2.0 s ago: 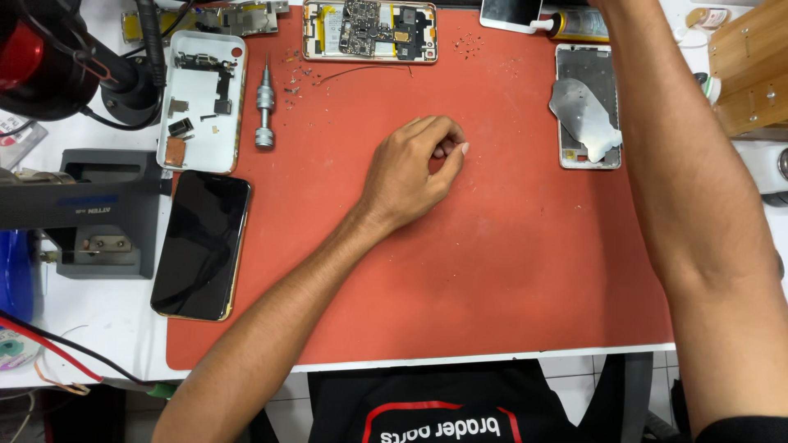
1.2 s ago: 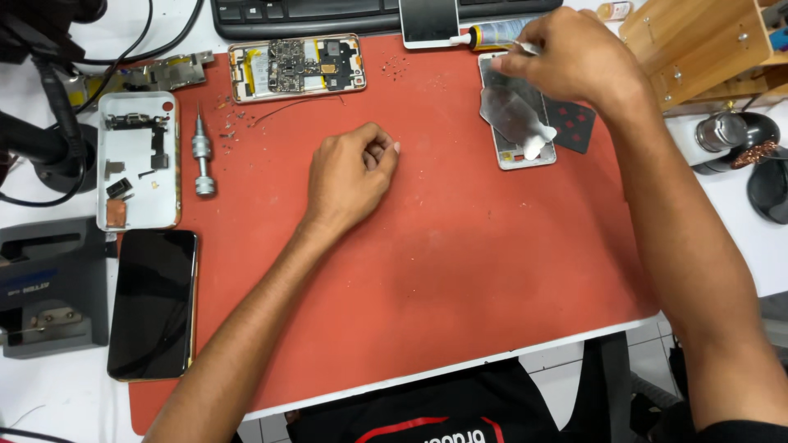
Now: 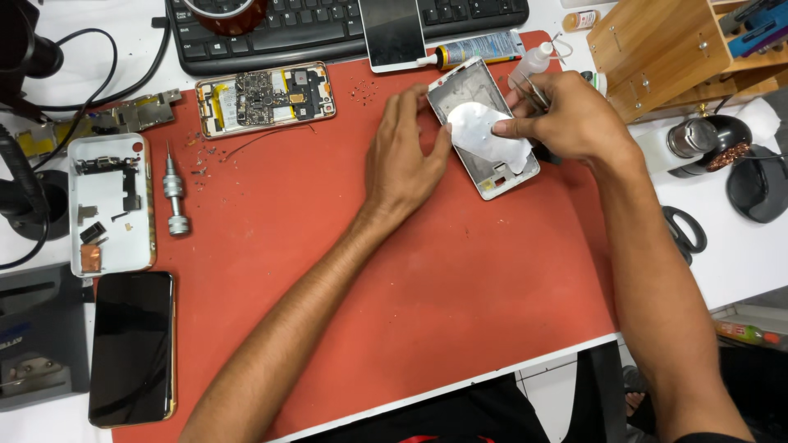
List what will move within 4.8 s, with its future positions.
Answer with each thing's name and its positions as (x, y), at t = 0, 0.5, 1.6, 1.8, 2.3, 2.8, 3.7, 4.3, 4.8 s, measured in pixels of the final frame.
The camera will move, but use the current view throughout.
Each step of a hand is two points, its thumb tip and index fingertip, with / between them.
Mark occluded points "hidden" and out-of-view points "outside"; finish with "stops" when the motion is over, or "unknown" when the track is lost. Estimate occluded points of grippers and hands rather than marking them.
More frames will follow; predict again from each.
white phone frame with grey metal plate: (483, 128) (433, 144) (362, 213) (371, 200) (375, 225) (377, 229) (377, 229) stops
flat shiny metal pry tool: (489, 137) (471, 127) (509, 136) stops
metal tweezers: (539, 97) (535, 104) (440, 165) (444, 161) (441, 174) (446, 182) (441, 186) stops
left hand: (447, 129)/(430, 99) (394, 137)/(380, 120) (334, 270)/(322, 183) (331, 244)/(321, 172) (370, 261)/(348, 194) (374, 269)/(347, 197) (375, 273)/(347, 205) (365, 278)/(341, 198) (365, 278)/(338, 195)
right hand: (493, 134)/(511, 114) (483, 122)/(504, 119) (400, 184)/(402, 176) (405, 173)/(402, 166) (410, 194)/(399, 172) (413, 194)/(409, 179) (403, 191)/(390, 190) stops

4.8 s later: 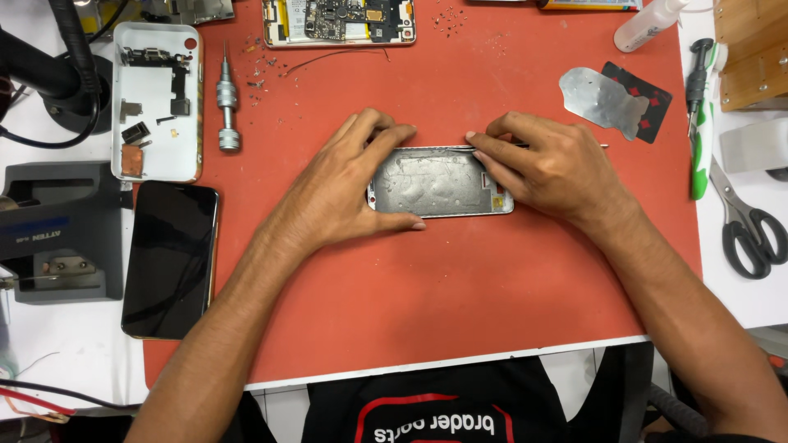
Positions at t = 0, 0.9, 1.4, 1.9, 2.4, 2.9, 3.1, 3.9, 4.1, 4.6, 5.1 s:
metal tweezers: (527, 146) (502, 175) (500, 159) (473, 151) (453, 142) (449, 140) (445, 137) (479, 118) (489, 109) (483, 121) (455, 142)
left hand: (428, 230)/(413, 133) (431, 191)/(425, 160) (372, 140)/(369, 145) (373, 180)/(356, 153) (376, 189)/(360, 157) (377, 190)/(361, 157) (375, 190)/(361, 157) (339, 117)/(334, 127) (270, 75)/(259, 94) (238, 71)/(252, 58) (392, 200)/(358, 151)
right hand: (482, 146)/(472, 139) (467, 166)/(459, 160) (472, 154)/(466, 145) (441, 148)/(439, 147) (409, 143)/(410, 149) (403, 137)/(405, 147) (400, 135)/(401, 142) (446, 113)/(440, 108) (458, 98)/(453, 97) (447, 114)/(445, 106) (418, 143)/(418, 142)

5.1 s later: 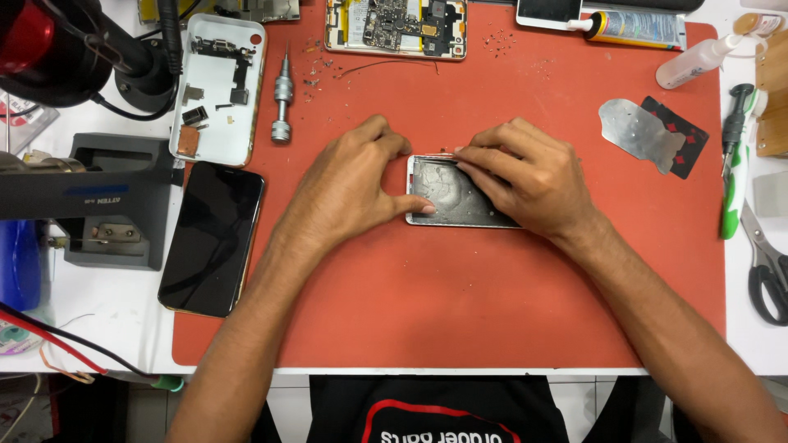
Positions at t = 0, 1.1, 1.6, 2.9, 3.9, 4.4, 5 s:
metal tweezers: (499, 158) (487, 165) (494, 167) (490, 171) (490, 172) (497, 165) (497, 167)
left hand: (429, 207)/(401, 157) (421, 210)/(407, 162) (422, 210)/(408, 162) (420, 208)/(410, 161) (404, 146)/(416, 143) (345, 81)/(335, 86) (414, 189)/(408, 158)
right hand: (463, 154)/(462, 153) (451, 151)/(451, 168) (452, 154)/(448, 167) (455, 153)/(453, 155) (460, 159)/(457, 151) (466, 151)/(465, 143) (455, 159)/(453, 166)

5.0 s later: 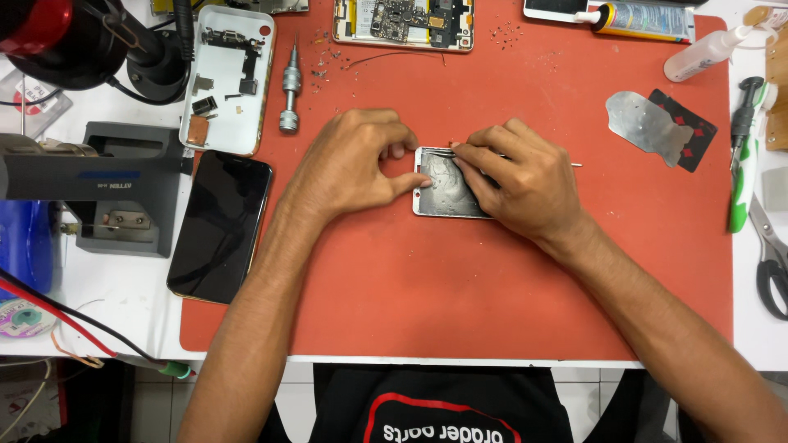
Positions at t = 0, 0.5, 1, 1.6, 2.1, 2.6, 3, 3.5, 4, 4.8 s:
metal tweezers: (504, 158) (498, 161) (495, 159) (496, 162) (496, 166) (495, 168) (498, 168) stops

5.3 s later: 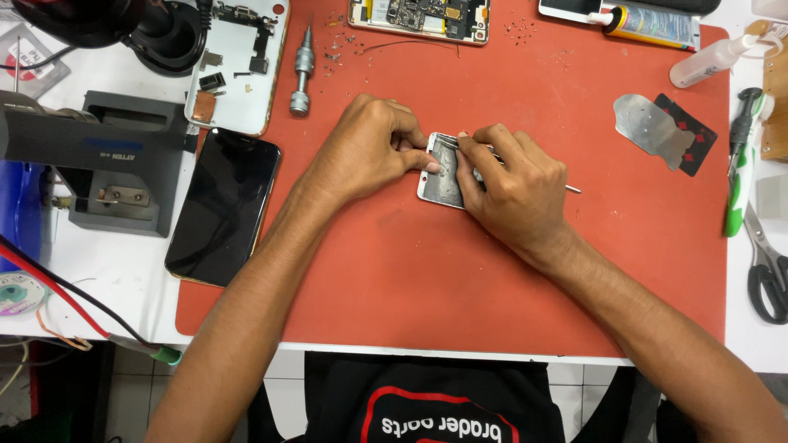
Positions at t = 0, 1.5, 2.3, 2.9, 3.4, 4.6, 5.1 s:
left hand: (432, 168)/(428, 145) (431, 168)/(428, 146) (431, 168)/(428, 147) (431, 164)/(429, 141) (432, 128)/(439, 136) (436, 175)/(434, 139) (429, 178)/(431, 143)
right hand: (467, 145)/(465, 147) (472, 142)/(473, 141) (464, 145)/(461, 151) (470, 142)/(472, 145) (476, 141)/(472, 136) (453, 176)/(451, 178) (452, 174)/(444, 184)

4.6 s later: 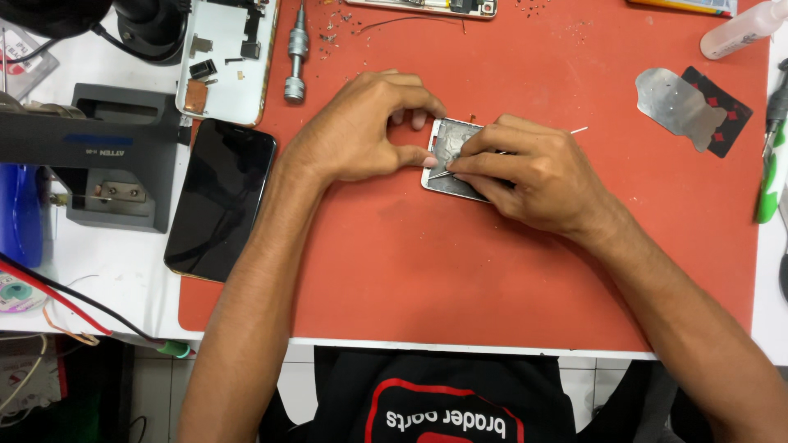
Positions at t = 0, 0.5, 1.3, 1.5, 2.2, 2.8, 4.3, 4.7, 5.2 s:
metal tweezers: (507, 153) (503, 158) (506, 158) (507, 162) (509, 177) (512, 182) (511, 176) (509, 175) (577, 135)
left hand: (440, 165)/(438, 127) (433, 168)/(435, 131) (433, 161)/(436, 129) (434, 157)/(441, 127) (434, 159)/(441, 126) (431, 164)/(442, 127) (441, 145)/(447, 125) (441, 146)/(446, 128) (442, 231)/(455, 119)
right hand: (458, 166)/(456, 169) (457, 165)/(449, 175) (460, 164)/(451, 165) (460, 171)/(453, 166) (461, 170)/(457, 171) (457, 176)/(456, 183) (470, 166)/(450, 170) (465, 169)/(451, 177) (532, 130)/(526, 121)

